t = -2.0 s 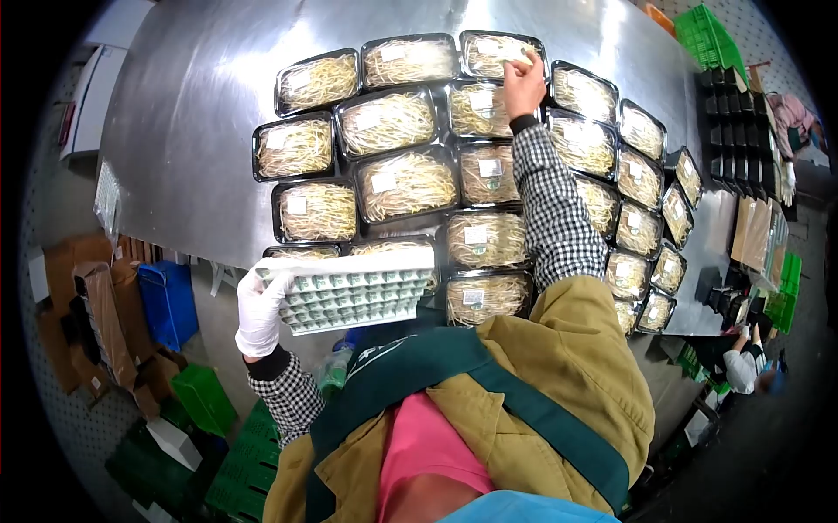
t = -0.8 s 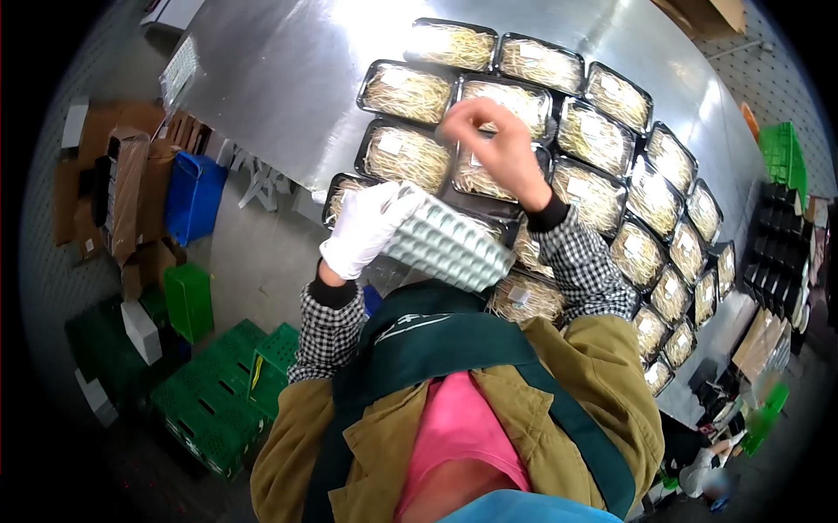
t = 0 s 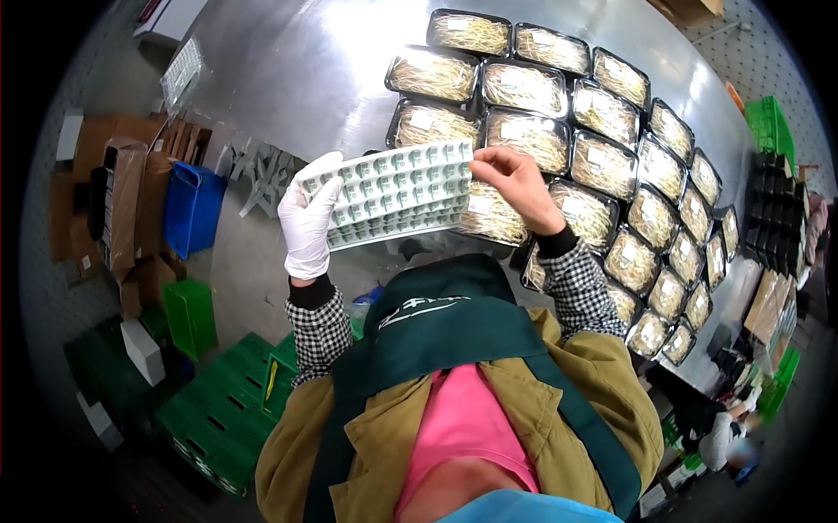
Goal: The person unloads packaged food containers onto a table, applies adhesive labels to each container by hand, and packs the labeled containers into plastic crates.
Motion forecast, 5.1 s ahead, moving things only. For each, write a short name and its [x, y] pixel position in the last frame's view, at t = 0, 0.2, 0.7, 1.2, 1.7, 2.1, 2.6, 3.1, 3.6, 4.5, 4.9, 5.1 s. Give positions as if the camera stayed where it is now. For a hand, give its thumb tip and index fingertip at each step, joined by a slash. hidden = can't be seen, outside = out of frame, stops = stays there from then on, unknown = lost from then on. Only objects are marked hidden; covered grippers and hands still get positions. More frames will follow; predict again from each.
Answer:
sheet of adhesive labels: [393, 196] [387, 204] [369, 232] [343, 234] [322, 216] [311, 233] [317, 234] [334, 234] [322, 221] [341, 153] [312, 91] [312, 88]
left hand: [337, 181]/[331, 160] [320, 189]/[320, 179] [302, 207]/[303, 198] [284, 210]/[284, 202] [257, 206]/[259, 200] [251, 223]/[251, 218] [258, 218]/[257, 210] [266, 196]/[275, 198] [254, 184]/[263, 183] [275, 101]/[278, 102] [283, 91]/[279, 85] [363, 136]/[354, 130]
right hand: [477, 162]/[475, 161] [455, 177]/[458, 177] [407, 224]/[402, 207] [526, 146]/[539, 127] [494, 221]/[511, 212] [391, 194]/[397, 194] [292, 222]/[287, 202] [378, 161]/[379, 149] [427, 128]/[443, 116] [362, 63]/[363, 61] [476, 34]/[482, 30] [485, 76]/[489, 73]

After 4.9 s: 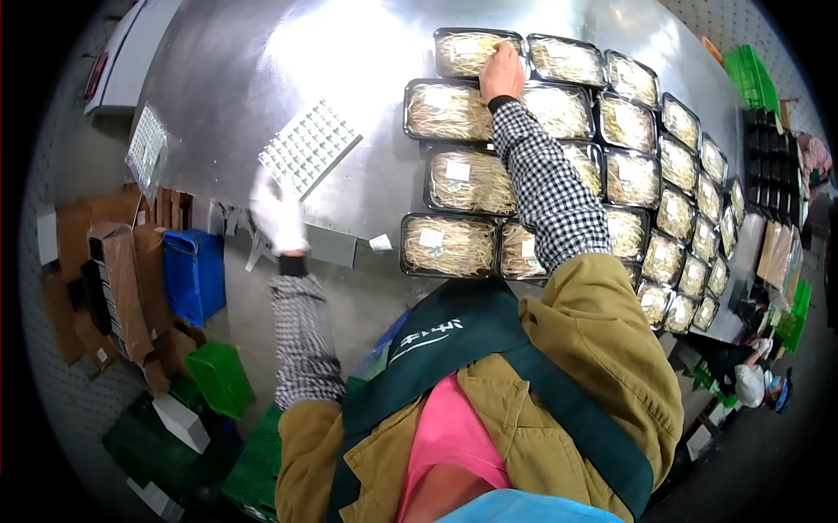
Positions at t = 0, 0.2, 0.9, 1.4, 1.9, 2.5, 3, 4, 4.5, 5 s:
black tray of bean sprouts: [449, 246] [449, 246] [437, 306] [530, 387] [449, 454] [448, 446] [449, 449] [442, 461] stops
black tray of bean sprouts: [469, 180] [469, 180] [421, 246] [500, 369] [413, 470] [443, 458] [419, 457] stops
black tray of bean sprouts: [704, 314] [704, 314] [701, 307] [700, 290] [724, 353] [396, 440] [392, 427] [426, 431] stops
black tray of bean sprouts: [717, 277] [717, 277] [717, 277] [717, 271] [732, 384] [380, 458] [399, 434] stops
left hand: [290, 172]/[282, 164] [395, 200]/[378, 191] [392, 282]/[367, 281] [488, 403]/[481, 404] [443, 491]/[446, 488] [456, 468]/[462, 464] [472, 462]/[476, 460] [442, 448]/[447, 437] [431, 445]/[425, 442] [599, 268]/[589, 257]
right hand: [490, 56]/[496, 50] [522, 116]/[525, 111] [715, 324]/[715, 332] [726, 285]/[723, 284] [736, 386]/[746, 379] [374, 476]/[368, 475] [336, 426]/[324, 422] [407, 431]/[392, 423] [473, 425]/[466, 419] [702, 296]/[705, 293]

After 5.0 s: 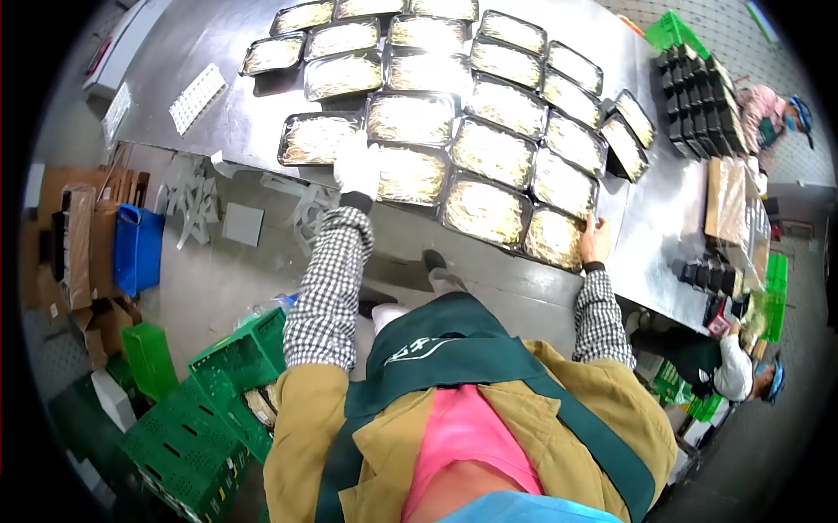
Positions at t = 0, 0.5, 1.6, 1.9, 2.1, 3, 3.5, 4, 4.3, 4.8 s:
black tray of bean sprouts: [407, 175] [420, 179] [300, 471] [315, 467] [297, 453] [321, 429] hidden hidden hidden hidden
black tray of bean sprouts: [410, 119] [415, 123] [284, 460] [310, 461] [300, 435] [297, 400] hidden hidden hidden hidden
black tray of bean sprouts: [555, 238] [581, 267] [265, 355] [252, 357] stops
black tray of bean sprouts: [564, 184] [593, 216] [232, 353] stops
black tray of bean sprouts: [484, 211] [484, 211] [484, 211] [484, 211] [484, 211] [484, 211] [484, 211] [504, 220] [469, 243] [291, 429]
black tray of bean sprouts: [494, 153] [494, 153] [494, 153] [494, 153] [494, 153] [494, 153] [494, 153] [508, 163] [471, 181] [251, 439]
black tray of bean sprouts: [623, 148] [623, 148] [623, 148] [623, 148] [623, 148] [623, 148] [623, 148] [615, 146] [651, 157] [347, 270]
black tray of bean sprouts: [635, 118] [635, 118] [635, 118] [635, 118] [635, 118] [635, 118] [635, 118] [634, 117] [656, 119] [268, 252]
left hand: [369, 147]/[357, 138] [387, 123]/[366, 110] [286, 492]/[287, 493] [307, 497]/[310, 495] [301, 477]/[304, 476] [319, 429]/[316, 430] [407, 215]/[392, 197] [474, 162]/[464, 158] [439, 191]/[426, 185] [271, 464]/[273, 464]
right hand: [591, 216]/[599, 216] [625, 230]/[627, 234] [205, 385]/[200, 375] [234, 391]/[223, 379] [275, 449]/[271, 430] [278, 409]/[268, 404] [597, 197]/[605, 196] [642, 144]/[644, 153] [672, 134]/[676, 131] [276, 239]/[272, 226]

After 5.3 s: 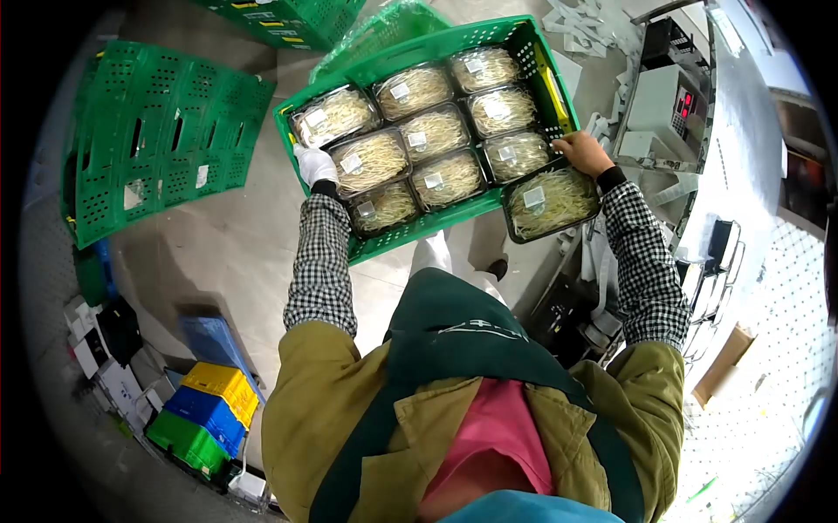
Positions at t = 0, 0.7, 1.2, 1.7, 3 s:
black tray of bean sprouts: [333, 116] [350, 116] stops
black tray of bean sprouts: [553, 201] [430, 221] hidden hidden [417, 199]
black tray of bean sprouts: [517, 156] [543, 160] stops
black tray of bean sprouts: hidden hidden [686, 290] [669, 295] [476, 126]
black tray of bean sprouts: [701, 296] [701, 296] [701, 296] [700, 293] [455, 82]
black tray of bean sprouts: hidden hidden [613, 408] [592, 414] [537, 112]
black tray of bean sprouts: [641, 409] [641, 409] [641, 409] [627, 415] [518, 66]
left hand: [311, 146]/[298, 146] [481, 192]/[477, 163] [695, 273]/[700, 248] [702, 280]/[700, 268] [468, 127]/[452, 107]
right hand: [550, 143]/[556, 148] [550, 211]/[548, 201] [610, 425]/[608, 429] [610, 432]/[612, 435] [634, 154]/[634, 145]

